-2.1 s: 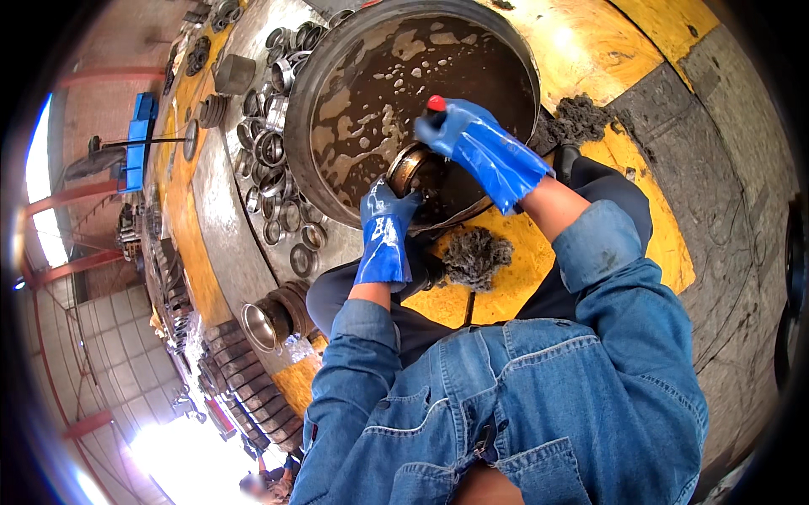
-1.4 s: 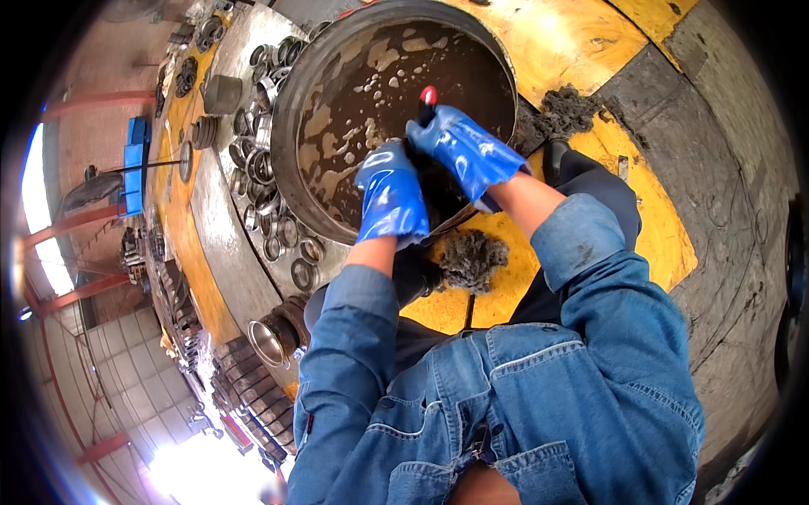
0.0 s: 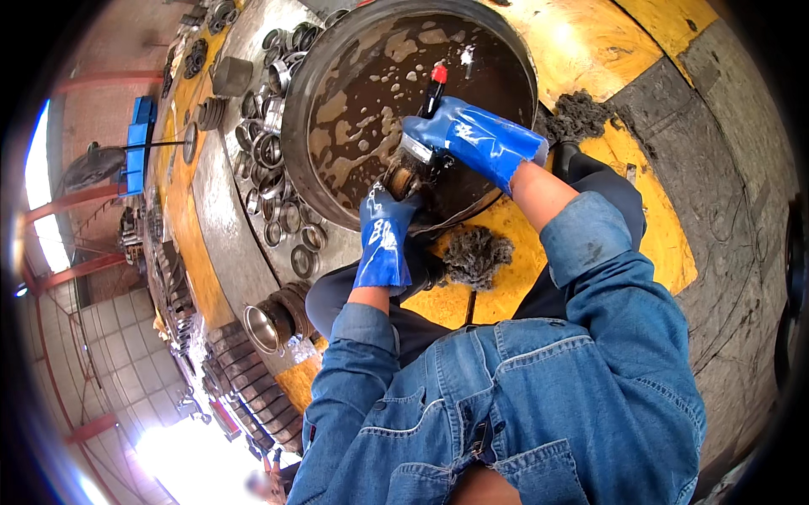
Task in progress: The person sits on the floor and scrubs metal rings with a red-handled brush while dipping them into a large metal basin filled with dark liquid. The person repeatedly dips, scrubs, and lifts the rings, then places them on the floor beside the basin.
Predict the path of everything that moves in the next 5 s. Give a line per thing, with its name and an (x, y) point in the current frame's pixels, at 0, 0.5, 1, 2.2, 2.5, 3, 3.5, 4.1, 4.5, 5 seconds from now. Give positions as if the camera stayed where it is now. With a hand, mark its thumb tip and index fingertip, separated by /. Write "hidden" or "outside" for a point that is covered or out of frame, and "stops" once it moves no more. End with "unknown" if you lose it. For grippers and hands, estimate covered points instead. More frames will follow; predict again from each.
black brush with red-tipped handle: (426, 117) (451, 123) (416, 131) (449, 107) (401, 142) (395, 164) (447, 130) (399, 199) (413, 176) (431, 171)
shiny steel bearing ring: (408, 178) (422, 165) (403, 180) (410, 169) (398, 185) (403, 194) (404, 174) (403, 170) (402, 173) (410, 168)
left hand: (421, 196)/(390, 183) (421, 163)/(406, 144) (415, 197)/(391, 189) (411, 181)/(387, 163) (407, 187)/(384, 184) (420, 183)/(398, 177) (404, 186)/(393, 181) (373, 171)/(379, 172) (395, 166)/(396, 170) (401, 169)/(386, 172)
right hand: (409, 122)/(430, 134) (433, 127)/(448, 123) (392, 137)/(412, 147) (432, 109)/(449, 111) (383, 145)/(399, 147) (384, 173)/(393, 160) (431, 130)/(450, 135) (390, 201)/(390, 192) (415, 173)/(407, 160) (416, 173)/(422, 190)

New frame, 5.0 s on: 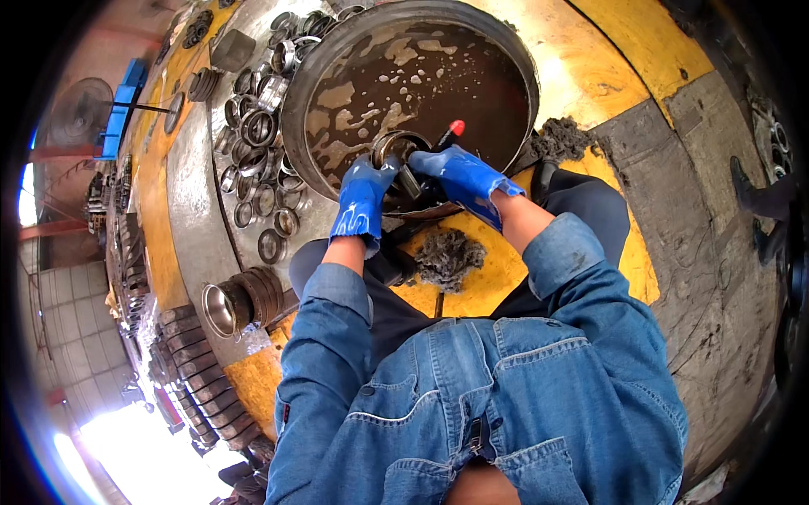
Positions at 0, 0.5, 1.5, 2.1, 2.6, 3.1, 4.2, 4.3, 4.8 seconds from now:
black brush with red-tipped handle: (430, 159) (482, 152) (492, 155) (492, 154) (496, 150) (500, 149) stops
shiny steel bearing ring: (402, 160) (412, 157) (419, 169) (420, 169) (412, 169) (406, 171) (415, 168) stops
left hand: (394, 158)/(376, 161) (404, 160)/(390, 164) (406, 166)/(405, 167) (403, 163)/(407, 163) (399, 165)/(405, 172) (393, 165)/(403, 171) (402, 164)/(406, 169) (403, 163)/(407, 170) (409, 164)/(401, 165)
right hand: (416, 158)/(417, 176) (466, 143)/(481, 142) (480, 149)/(493, 148) (480, 147)/(494, 146) (479, 149)/(493, 146) (482, 148)/(496, 144) stops

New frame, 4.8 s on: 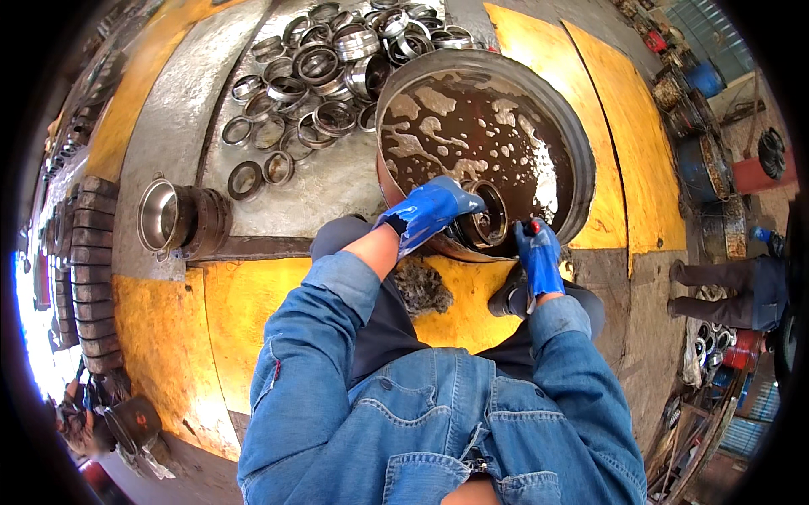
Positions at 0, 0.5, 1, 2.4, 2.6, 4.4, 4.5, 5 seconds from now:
black brush with red-tipped handle: (531, 232) (531, 234) (519, 233) (573, 176) (586, 181) (565, 172) (564, 172) (552, 176)
shiny steel bearing ring: (480, 213) (470, 140) (464, 184) hidden hidden hidden hidden hidden
left hand: (481, 208)/(459, 199) (451, 139)/(457, 140) (486, 170)/(477, 176) (440, 152)/(440, 142) (496, 170)/(495, 168) (404, 108)/(410, 109) (395, 109)/(398, 108) (380, 113)/(384, 110)
right hand: (517, 224)/(528, 230) (516, 226)/(526, 231) (512, 225)/(522, 231) (565, 162)/(560, 166) (578, 166)/(573, 169) (563, 160)/(557, 165) (561, 159)/(553, 165) (546, 166)/(543, 167)

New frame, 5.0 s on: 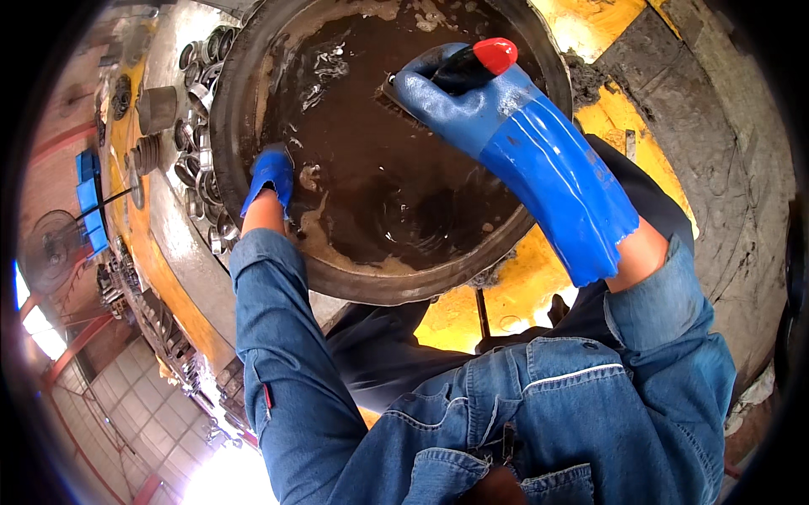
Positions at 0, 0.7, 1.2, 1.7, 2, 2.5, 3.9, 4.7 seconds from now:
black brush with red-tipped handle: (440, 80) (421, 70) (429, 115) (457, 111) (374, 193) (448, 124) (438, 190) (427, 189)
brownish steel bearing ring: hidden (315, 183) (317, 216) (378, 199) (373, 213) (377, 206) (391, 190) (388, 200)
left hand: (283, 165)/(284, 157) (314, 196)/(308, 184) (300, 226)/(275, 220) (372, 216)/(336, 214) (378, 229)/(355, 214) (368, 215)/(354, 208) (364, 189)/(355, 196) (377, 198)/(362, 203)
right hand: (407, 89)/(414, 81) (392, 88)/(410, 81) (419, 135)/(428, 120) (430, 120)/(441, 125) (355, 205)/(364, 194) (430, 124)/(453, 127) (421, 206)/(435, 187) (421, 215)/(419, 192)

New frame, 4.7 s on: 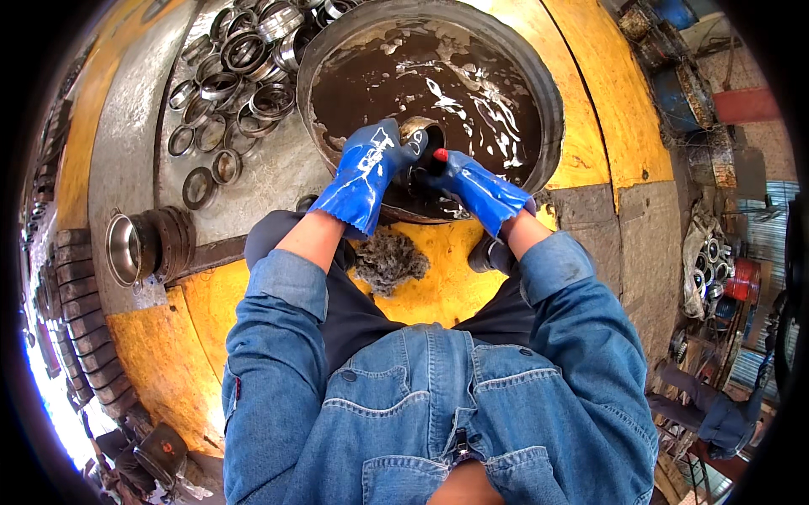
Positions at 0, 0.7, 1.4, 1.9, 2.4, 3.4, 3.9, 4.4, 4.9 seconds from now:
black brush with red-tipped handle: (432, 168) (431, 155) (438, 148) (456, 145) (441, 171) (456, 157) (492, 136) (486, 125) (473, 139)
left hand: (421, 140)/(391, 140) (411, 132)/(387, 136) (414, 137)/(388, 140) (417, 135)/(392, 134) (419, 136)/(390, 138) (423, 156)/(397, 144) (418, 177)/(409, 138) (408, 175)/(397, 143) (409, 169)/(394, 140)
right hand: (418, 179)/(420, 169) (416, 165)/(426, 168) (428, 153)/(436, 149) (434, 138)/(432, 151) (433, 154)/(433, 136) (454, 154)/(464, 157) (488, 132)/(482, 137) (476, 114)/(471, 133) (465, 136)/(474, 140)

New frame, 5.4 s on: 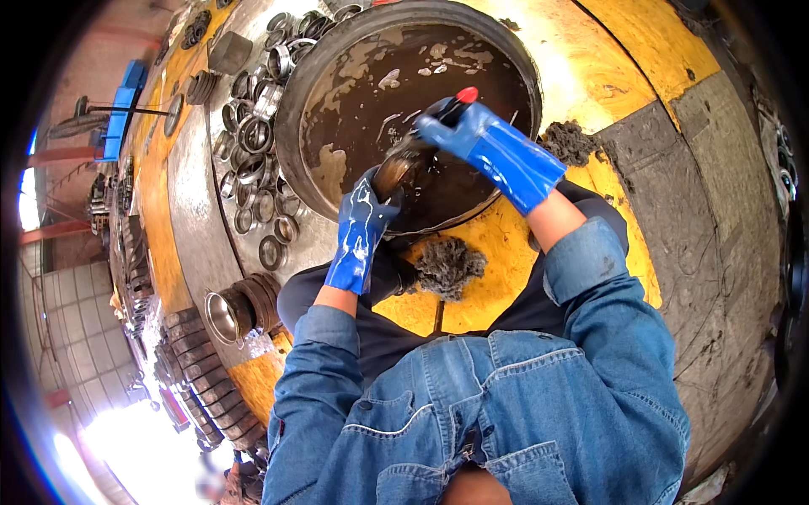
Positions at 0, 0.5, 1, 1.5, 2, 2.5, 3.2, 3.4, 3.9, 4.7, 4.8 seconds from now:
black brush with red-tipped handle: (431, 125) (422, 134) (444, 131) (398, 157) (386, 164) (464, 126) (450, 99) (397, 138) (458, 118) (430, 158) (436, 153)
brownish steel bearing ring: (398, 172) (396, 171) (389, 177) (382, 183) (382, 182) (406, 167) (403, 166) (390, 180) (403, 166) (406, 159) (411, 160)
left hand: (402, 191)/(383, 166) (401, 191)/(380, 163) (420, 158)/(409, 137) (398, 183)/(382, 166) (393, 187)/(371, 169) (400, 183)/(381, 166) (405, 187)/(383, 164) (403, 194)/(384, 166) (406, 175)/(381, 151) (399, 154)/(391, 151) (402, 155)/(390, 150)
right hand: (422, 128)/(432, 128) (409, 133)/(413, 136) (433, 126)/(445, 131) (385, 156)/(394, 145) (379, 163)/(392, 156) (453, 123)/(470, 128) (421, 102)/(443, 119) (380, 139)/(395, 147) (445, 113)/(458, 128) (426, 158)/(433, 150) (423, 165)/(435, 161)

